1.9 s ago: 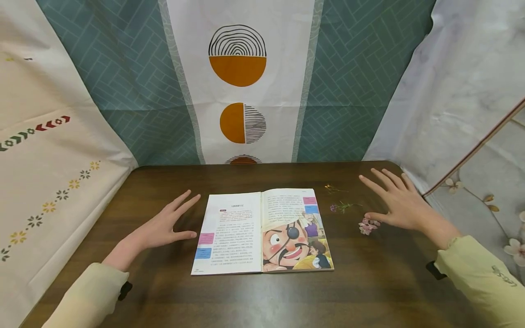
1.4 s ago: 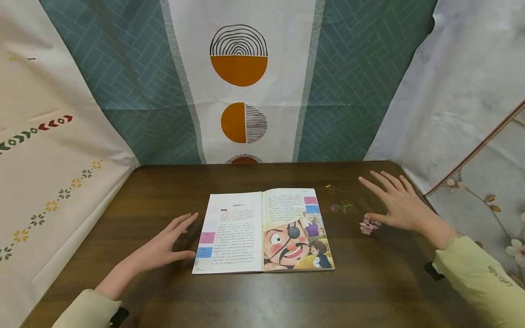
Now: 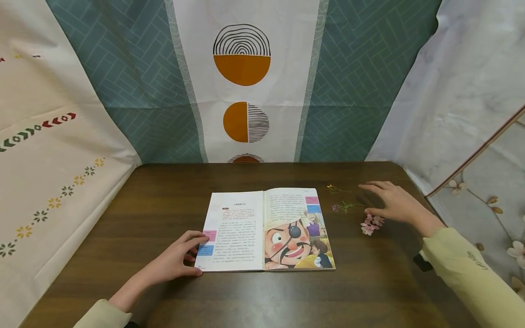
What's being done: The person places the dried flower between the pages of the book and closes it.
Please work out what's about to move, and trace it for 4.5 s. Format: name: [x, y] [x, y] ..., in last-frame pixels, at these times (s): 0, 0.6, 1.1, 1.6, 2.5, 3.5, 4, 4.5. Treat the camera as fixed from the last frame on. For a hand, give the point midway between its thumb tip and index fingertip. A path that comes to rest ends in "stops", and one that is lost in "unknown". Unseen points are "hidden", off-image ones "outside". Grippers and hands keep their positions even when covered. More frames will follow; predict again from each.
purple dried flower sprig: [345, 207] [345, 207] [345, 207] [345, 207] [345, 207] [345, 206] [337, 190] [329, 187]
right hand: [362, 199] [362, 202] [359, 203] [360, 206] [359, 205] [358, 203] [353, 199] [345, 195]

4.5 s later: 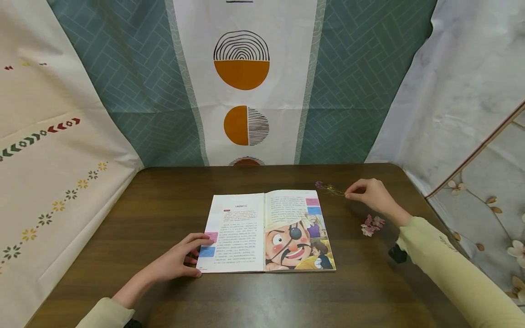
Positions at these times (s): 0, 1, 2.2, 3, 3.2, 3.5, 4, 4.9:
purple dried flower sprig: [329, 189] [292, 204] [287, 216] stops
right hand: [345, 196] [311, 213] [305, 230] [303, 231] [302, 230] [305, 229] [309, 229] [315, 253]

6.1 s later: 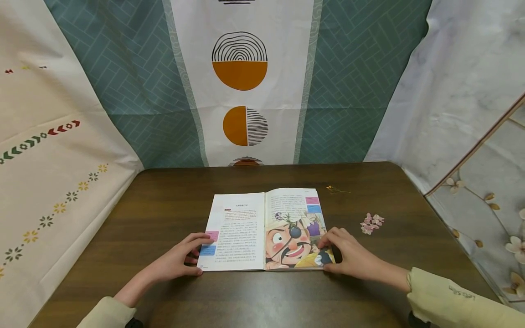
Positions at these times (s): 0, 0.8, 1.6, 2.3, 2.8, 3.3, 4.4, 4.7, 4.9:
right hand: [318, 260] [324, 240] [317, 210] [304, 198] [285, 190] [271, 188] [230, 195] [220, 200] [216, 204]

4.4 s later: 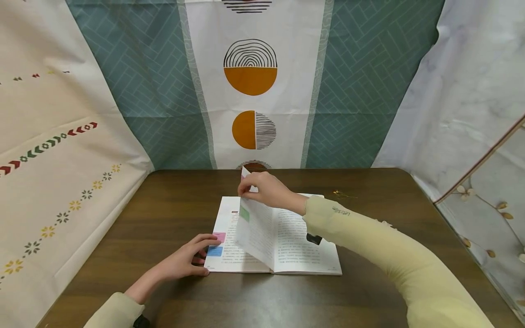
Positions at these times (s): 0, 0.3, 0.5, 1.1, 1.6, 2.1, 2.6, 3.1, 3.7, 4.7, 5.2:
right hand: [238, 196] [228, 202] [224, 205] [221, 213] [220, 219] [220, 221] [220, 222] [220, 222] [222, 220] [311, 205] [354, 199]

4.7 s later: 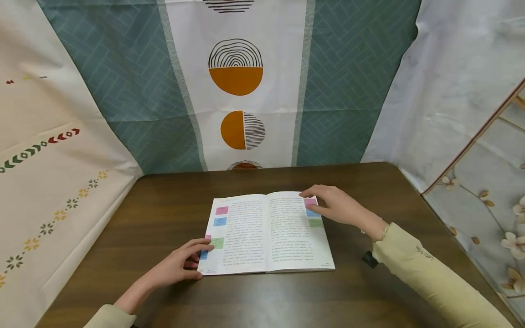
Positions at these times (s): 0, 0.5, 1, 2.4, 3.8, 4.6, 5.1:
pink dried flower sprig: [369, 223] [369, 223] [369, 223] [370, 222] [359, 213] [342, 201] [329, 196]
right hand: [301, 203] [344, 195] [367, 196] [378, 214] [375, 211] [360, 200] [345, 193]

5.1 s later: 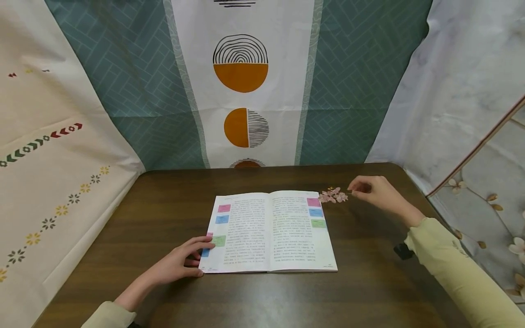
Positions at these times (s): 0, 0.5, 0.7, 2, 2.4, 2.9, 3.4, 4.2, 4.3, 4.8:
pink dried flower sprig: [333, 196] [309, 196] [299, 199] [286, 209] stops
right hand: [349, 193] [324, 194] [314, 195] [299, 207] [300, 208] [302, 208] [303, 221] [302, 253] [303, 258] [305, 267]

